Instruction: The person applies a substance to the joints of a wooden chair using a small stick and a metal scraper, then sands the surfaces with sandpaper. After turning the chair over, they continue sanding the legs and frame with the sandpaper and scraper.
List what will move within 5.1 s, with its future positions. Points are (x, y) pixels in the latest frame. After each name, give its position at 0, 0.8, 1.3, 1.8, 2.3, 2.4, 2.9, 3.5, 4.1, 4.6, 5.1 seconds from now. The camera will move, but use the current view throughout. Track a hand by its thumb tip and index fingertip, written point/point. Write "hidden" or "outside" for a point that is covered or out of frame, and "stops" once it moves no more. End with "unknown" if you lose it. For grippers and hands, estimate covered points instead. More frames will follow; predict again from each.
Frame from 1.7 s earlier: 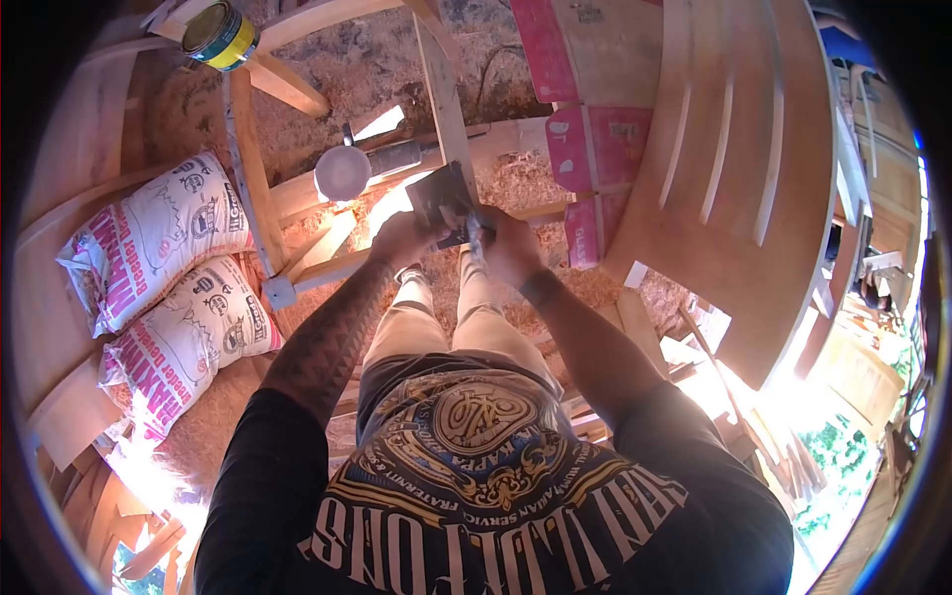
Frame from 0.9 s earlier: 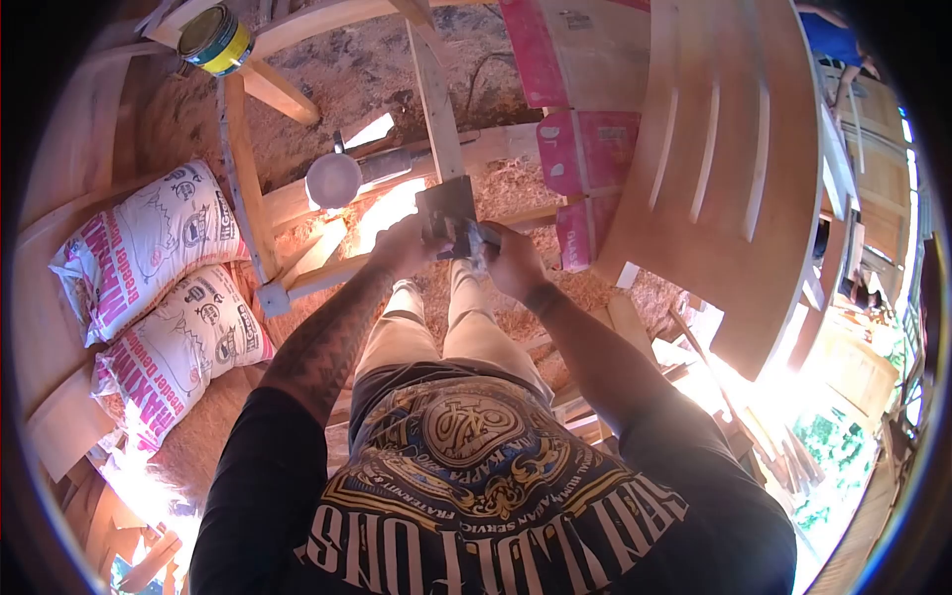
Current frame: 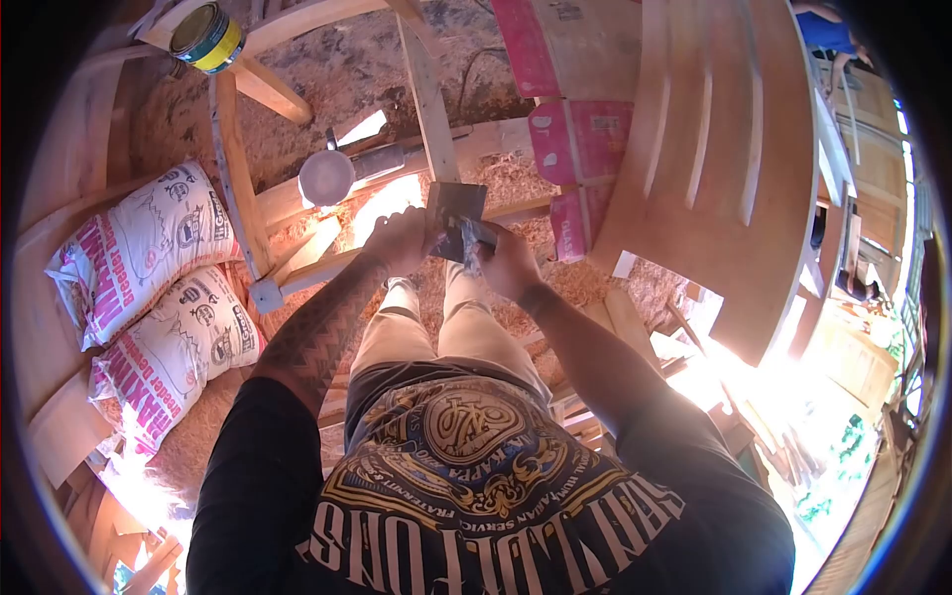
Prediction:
large metal scraper: (455, 213) (452, 208) (390, 187) (455, 239) (444, 240) (444, 240) (447, 283) (464, 259) (466, 274) (506, 230) (485, 233)
small dark metal scraper: (474, 242) (448, 236) (511, 256) (519, 245) (467, 241) (476, 238) (470, 213) (455, 229) (459, 249) (434, 222) (428, 221)
left hand: (439, 234)/(421, 221) (432, 229)/(420, 230) (382, 211)/(376, 206) (434, 263)/(459, 243) (434, 264)/(452, 254) (431, 263)/(448, 253) (419, 298)/(434, 284) (429, 254)/(441, 244) (463, 269)/(458, 254) (430, 230)/(420, 206) (427, 219)/(401, 195)
right hand: (477, 239)/(472, 221) (456, 223)/(453, 205) (509, 256)/(514, 255) (518, 246)/(519, 244) (469, 224)/(464, 215) (474, 228)/(468, 217) (467, 213)/(468, 215) (490, 226)/(451, 249) (478, 268)/(469, 241) (503, 248)/(505, 235) (480, 225)/(488, 217)

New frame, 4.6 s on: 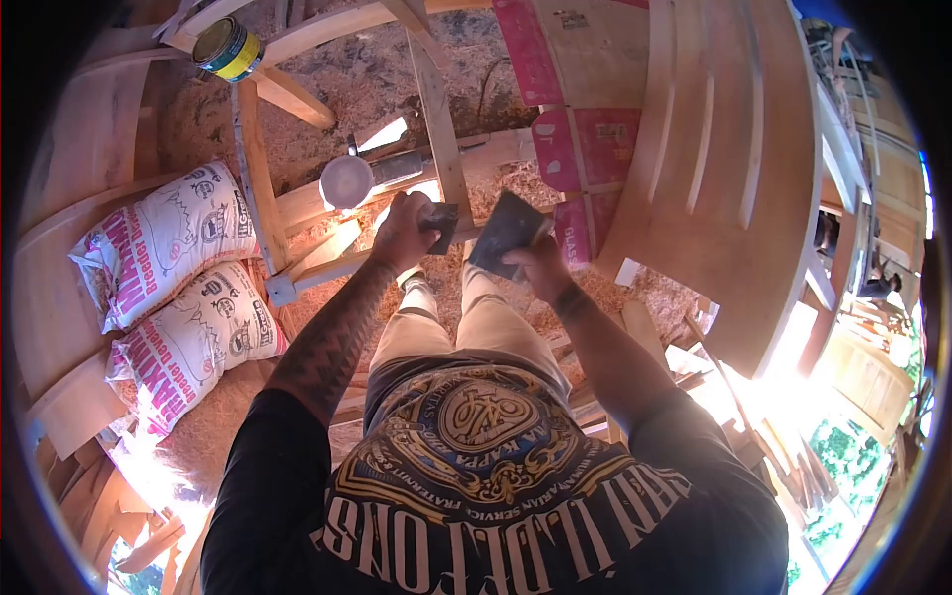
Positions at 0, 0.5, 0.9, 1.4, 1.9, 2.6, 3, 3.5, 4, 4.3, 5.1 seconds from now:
large metal scraper: (507, 235) (488, 237) (485, 231) (479, 232) (482, 230) (464, 234) (463, 231) (477, 236) (452, 234) (459, 232) (488, 228)
small dark metal scraper: (439, 226) (435, 225) (437, 226) (437, 225) (439, 229) (434, 232) (446, 243) (450, 242) (442, 243) (443, 245) (430, 234)
left hand: (435, 233)/(426, 210) (434, 223)/(411, 200) (440, 224)/(417, 206) (440, 225)/(419, 207) (437, 226)/(418, 205) (430, 233)/(418, 224) (448, 238)/(430, 229) (446, 239)/(430, 227) (449, 241)/(433, 231) (446, 240)/(435, 229) (431, 223)/(427, 218)
right hand: (503, 253)/(507, 240) (483, 229)/(492, 222) (484, 224)/(489, 210) (480, 223)/(482, 209) (486, 224)/(486, 207) (468, 226)/(463, 209) (469, 222)/(470, 204) (480, 227)/(475, 210) (455, 226)/(451, 213) (462, 227)/(461, 210) (489, 222)/(494, 210)

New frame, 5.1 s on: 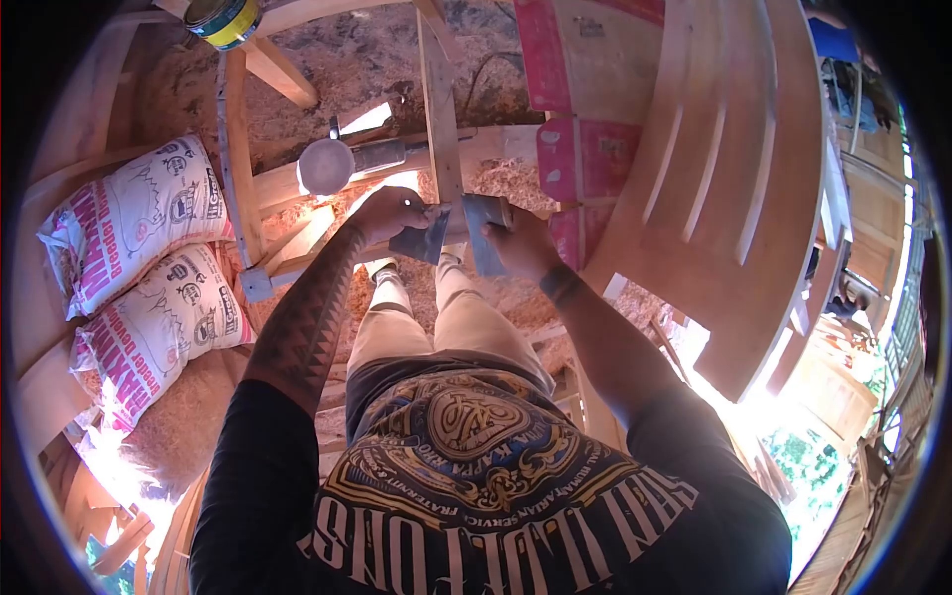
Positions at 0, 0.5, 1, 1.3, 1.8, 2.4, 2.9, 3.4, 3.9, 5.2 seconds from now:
large metal scraper: (485, 234) (470, 227) (458, 221) (454, 224) (462, 234) (461, 239) (478, 245) (464, 242) (447, 240) (449, 255)
small dark metal scraper: (421, 234) (425, 236) (427, 236) (430, 237) (431, 237) (432, 239) (443, 245) (441, 247) (437, 250) (431, 223)
left hand: (423, 223)/(419, 216) (426, 219)/(415, 220) (429, 242)/(406, 223) (433, 244)/(418, 219) (428, 243)/(418, 222) (430, 246)/(420, 237) (443, 247)/(439, 232) (445, 248)/(430, 228) (441, 251)/(435, 226) (432, 236)/(419, 228)
right hand: (487, 228)/(491, 215) (472, 221)/(477, 207) (463, 212)/(463, 202) (457, 213)/(457, 204) (465, 221)/(451, 205) (468, 232)/(460, 221) (479, 237)/(476, 219) (474, 232)/(463, 216) (457, 230)/(460, 218) (454, 235)/(457, 225)

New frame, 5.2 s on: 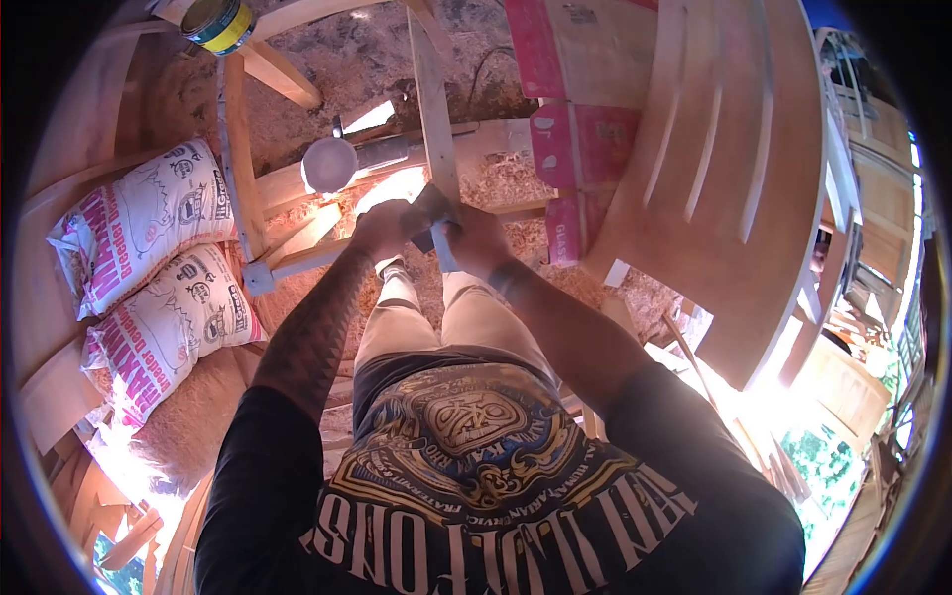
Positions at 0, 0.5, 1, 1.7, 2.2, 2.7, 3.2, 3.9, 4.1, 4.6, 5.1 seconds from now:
large metal scraper: (445, 244) (472, 228) (440, 243) (481, 235) (446, 218) (461, 217) (449, 214) (479, 228) (487, 231) (480, 220) (467, 212)
left hand: (428, 226)/(416, 219) (424, 223)/(409, 217) (422, 228)/(407, 218) (426, 233)/(412, 221) (429, 234)/(413, 220) (426, 231)/(414, 216) (428, 232)/(413, 218) (407, 229)/(402, 220) (411, 182)/(402, 179) (420, 197)/(408, 182) (426, 225)/(410, 194)
right hand: (449, 223)/(452, 214) (472, 218)/(475, 207) (449, 227)/(449, 214) (481, 228)/(487, 218) (448, 204)/(451, 192) (451, 203)/(451, 192) (453, 205)/(449, 194) (475, 223)/(485, 219) (484, 226)/(490, 219) (478, 215)/(481, 203) (472, 207)/(471, 194)

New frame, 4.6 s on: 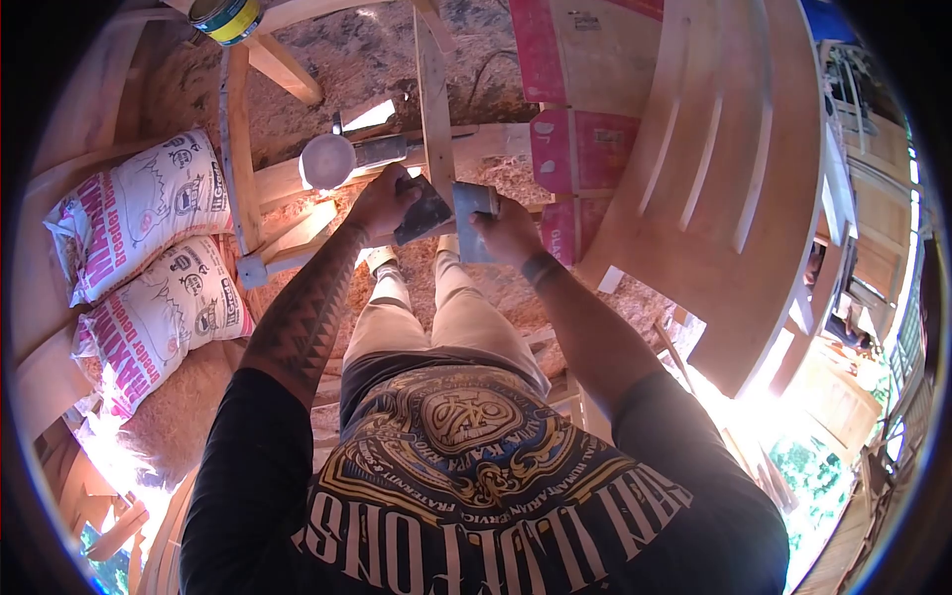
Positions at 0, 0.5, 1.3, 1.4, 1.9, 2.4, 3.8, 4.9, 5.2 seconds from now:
large metal scraper: (476, 222) (463, 214) (462, 237) (456, 238) (474, 221) (449, 270) (563, 411) (399, 205) (301, 199)
small dark metal scraper: (422, 210) (421, 213) (419, 203) (416, 204) (419, 205) (420, 218) (565, 401) (405, 179) (311, 181)
yellow-labelled tin can: (225, 16) (225, 16) (225, 16) (225, 16) (225, 16) (225, 16) (225, 71) (239, 247) (224, 267)
left hand: (417, 197)/(406, 181) (422, 225)/(408, 193) (421, 233)/(389, 190) (419, 234)/(390, 187) (416, 230)/(389, 190) (383, 232)/(391, 236) (222, 81)/(216, 22) (258, 295)/(227, 233) (269, 239)/(285, 207)
right hand: (474, 217)/(478, 205) (468, 208)/(468, 195) (459, 220)/(454, 210) (454, 221)/(449, 214) (477, 212)/(476, 201) (469, 262)/(459, 255) (563, 411)/(566, 410) (435, 178)/(412, 175) (332, 213)/(322, 209)

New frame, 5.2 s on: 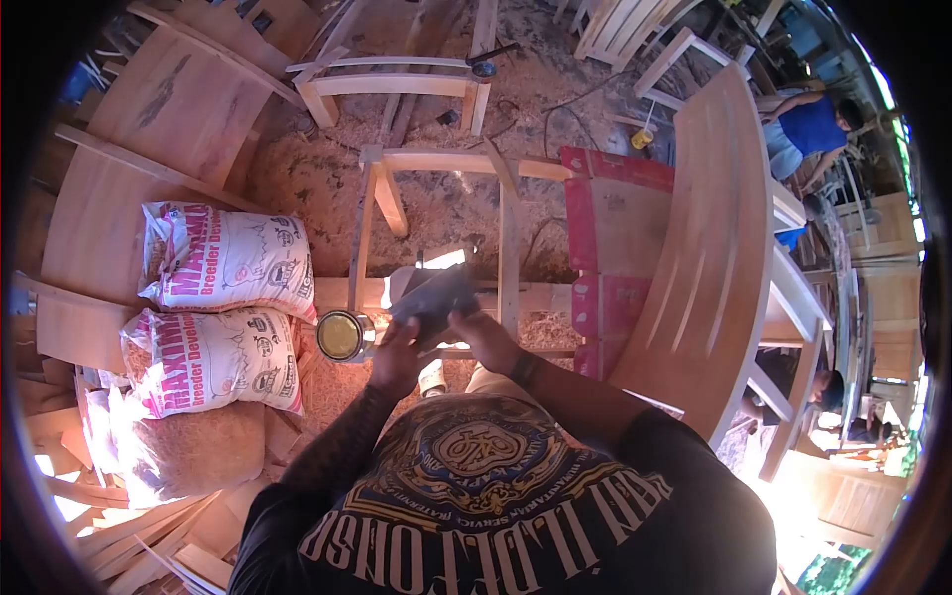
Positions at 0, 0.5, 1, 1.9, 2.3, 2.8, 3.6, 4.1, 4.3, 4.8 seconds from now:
large metal scraper: (434, 305) (399, 373) (363, 399) (335, 425) (321, 393) (338, 377) (339, 379) (336, 375) (338, 365) (335, 366)
small dark metal scraper: (443, 296) (391, 370) (355, 388) (350, 388) (328, 364) (345, 356) (348, 351) (336, 351) (339, 346) (339, 344)
pointed wooden stick: (501, 167) (504, 172) (494, 205) (306, 331) (324, 296) (344, 299) (312, 288) (351, 253) (340, 267) (349, 306)
left hand: (411, 322)/(420, 307) (367, 376)/(370, 366) (339, 381)/(330, 371) (330, 374)/(345, 373) (332, 366)/(312, 325) (348, 364)/(318, 321) (347, 363)/(325, 313) (341, 363)/(314, 327) (341, 355)/(326, 321) (334, 346)/(325, 335)
right hand: (454, 319)/(442, 316) (504, 216)/(507, 207) (502, 230)/(499, 226) (335, 362)/(350, 359) (346, 313)/(357, 307) (358, 327)/(368, 323) (338, 314)/(347, 312) (337, 268)/(346, 274) (331, 286)/(336, 285) (341, 320)/(338, 316)

